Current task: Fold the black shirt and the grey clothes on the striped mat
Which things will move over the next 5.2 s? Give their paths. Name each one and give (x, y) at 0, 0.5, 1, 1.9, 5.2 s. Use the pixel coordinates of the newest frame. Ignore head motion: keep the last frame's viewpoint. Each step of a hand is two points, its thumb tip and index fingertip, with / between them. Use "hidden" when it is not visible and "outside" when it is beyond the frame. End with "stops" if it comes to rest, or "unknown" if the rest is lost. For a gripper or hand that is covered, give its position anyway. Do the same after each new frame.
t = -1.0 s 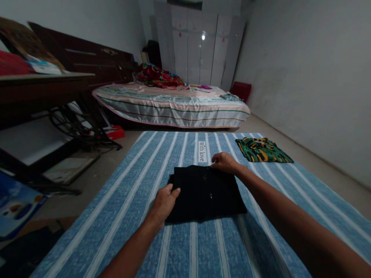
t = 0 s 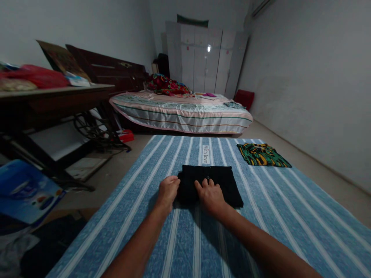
black collared shirt: (208, 185) (203, 182) (221, 234) (219, 247) (238, 275)
left hand: (182, 180)/(180, 178) (184, 194)/(182, 193) (187, 241)/(183, 235) (196, 240)/(190, 224) (190, 244)/(190, 233)
right hand: (202, 193)/(195, 182) (213, 172)/(210, 169) (237, 231)/(233, 226) (258, 244)/(259, 235) unknown

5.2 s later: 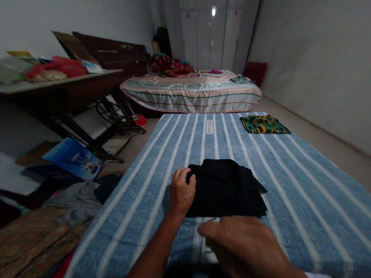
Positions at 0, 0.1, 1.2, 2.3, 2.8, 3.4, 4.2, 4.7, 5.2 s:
black collared shirt: (224, 191) (224, 184) (216, 192) (216, 190) (220, 188) (218, 187) (219, 188) (224, 189) (220, 191)
left hand: (192, 175)/(192, 170) (195, 175)/(194, 171) (199, 175)/(200, 176) (200, 171)/(191, 173) (199, 172)/(194, 171) (199, 172)/(194, 171) (198, 170)/(194, 172) (223, 186)/(230, 179) (215, 187)/(219, 190)
right hand: (212, 237)/(203, 225) (215, 199)/(204, 197) (211, 159)/(215, 164) (222, 157)/(223, 163) (252, 177)/(255, 177) (222, 198)/(216, 195) (258, 185)/(248, 175) (244, 183)/(234, 174) (229, 181)/(228, 179)

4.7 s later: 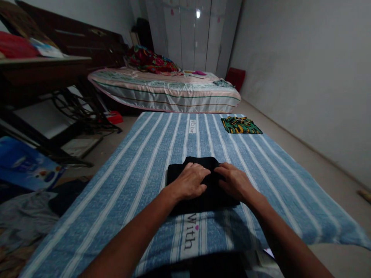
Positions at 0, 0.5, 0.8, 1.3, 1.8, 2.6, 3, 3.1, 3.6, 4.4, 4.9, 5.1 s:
left hand: (203, 185)/(209, 178) (195, 186)/(198, 189) (201, 181)/(201, 182) (200, 181)/(206, 176) (214, 174)/(211, 168) (209, 169)/(212, 162) (209, 169)/(212, 162) (209, 169)/(212, 162) (205, 170)/(209, 163) (177, 178)/(176, 178) (178, 174)/(168, 176) (180, 171)/(172, 172)
right hand: (222, 181)/(213, 173) (209, 180)/(208, 178) (213, 180)/(210, 175) (228, 182)/(226, 178) (225, 173)/(225, 172) (226, 168)/(229, 178) (225, 171)/(228, 176) (224, 172)/(227, 177) (224, 175)/(224, 174) (227, 170)/(229, 172) (229, 168)/(235, 171) (227, 167)/(232, 170)

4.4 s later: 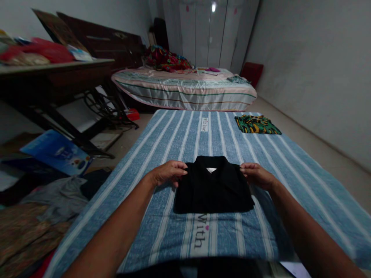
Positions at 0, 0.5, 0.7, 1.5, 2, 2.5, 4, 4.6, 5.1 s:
left hand: (189, 174)/(188, 175) (190, 171)/(180, 172) (191, 168)/(183, 169) (189, 164)/(185, 164) (189, 166)/(184, 164) (182, 184)/(177, 185) (175, 206)/(174, 210) (184, 205)/(175, 212) (182, 202)/(173, 209)
right hand: (240, 171)/(242, 173) (243, 169)/(249, 172) (240, 167)/(246, 171) (239, 166)/(242, 164) (238, 167)/(241, 162) (255, 190)/(258, 190) (251, 201)/(255, 204) (249, 204)/(253, 209) (248, 197)/(257, 206)

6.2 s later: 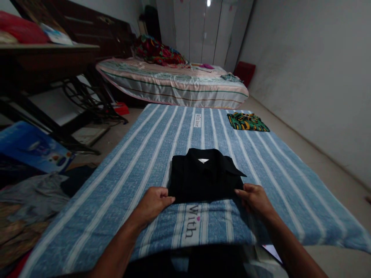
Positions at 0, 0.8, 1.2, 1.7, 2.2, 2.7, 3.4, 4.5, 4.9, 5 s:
left hand: (175, 198)/(165, 205) (178, 182)/(180, 173) (186, 184)/(190, 175) (202, 187)/(206, 177) (198, 190)/(209, 177) (199, 190)/(206, 174) (193, 177)/(186, 164) (194, 180)/(183, 165) (195, 180)/(182, 166) (192, 178)/(182, 165)
right hand: (234, 191)/(246, 198) (225, 177)/(219, 166) (217, 174)/(212, 163) (216, 179)/(210, 171) (214, 179)/(209, 170) (213, 175)/(210, 168) (208, 170)/(207, 167) (207, 172)/(207, 166) stops

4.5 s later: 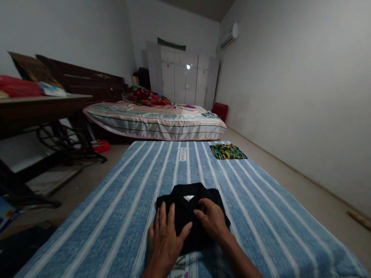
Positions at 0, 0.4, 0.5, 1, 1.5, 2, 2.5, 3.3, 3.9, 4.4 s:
black collared shirt: (191, 218) (191, 219) (192, 218) (192, 221) (192, 219) (194, 220) (194, 211) (194, 210) (193, 211) (191, 213)
left hand: (184, 222)/(172, 206) (185, 223)/(171, 207) (182, 221)/(171, 206) (161, 219)/(157, 218) (171, 215)/(167, 217) (173, 202)/(171, 198) (224, 213)/(231, 214) (222, 209)/(227, 212) (220, 206)/(224, 207) (217, 201)/(221, 205)
right hand: (197, 211)/(197, 204) (199, 214)/(198, 205) (199, 213)/(199, 205) (228, 202)/(229, 205) (223, 206)/(225, 213) (231, 227)/(229, 221) (227, 226)/(224, 220) (232, 235)/(229, 228) (227, 223)/(235, 229) (225, 232)/(229, 236)

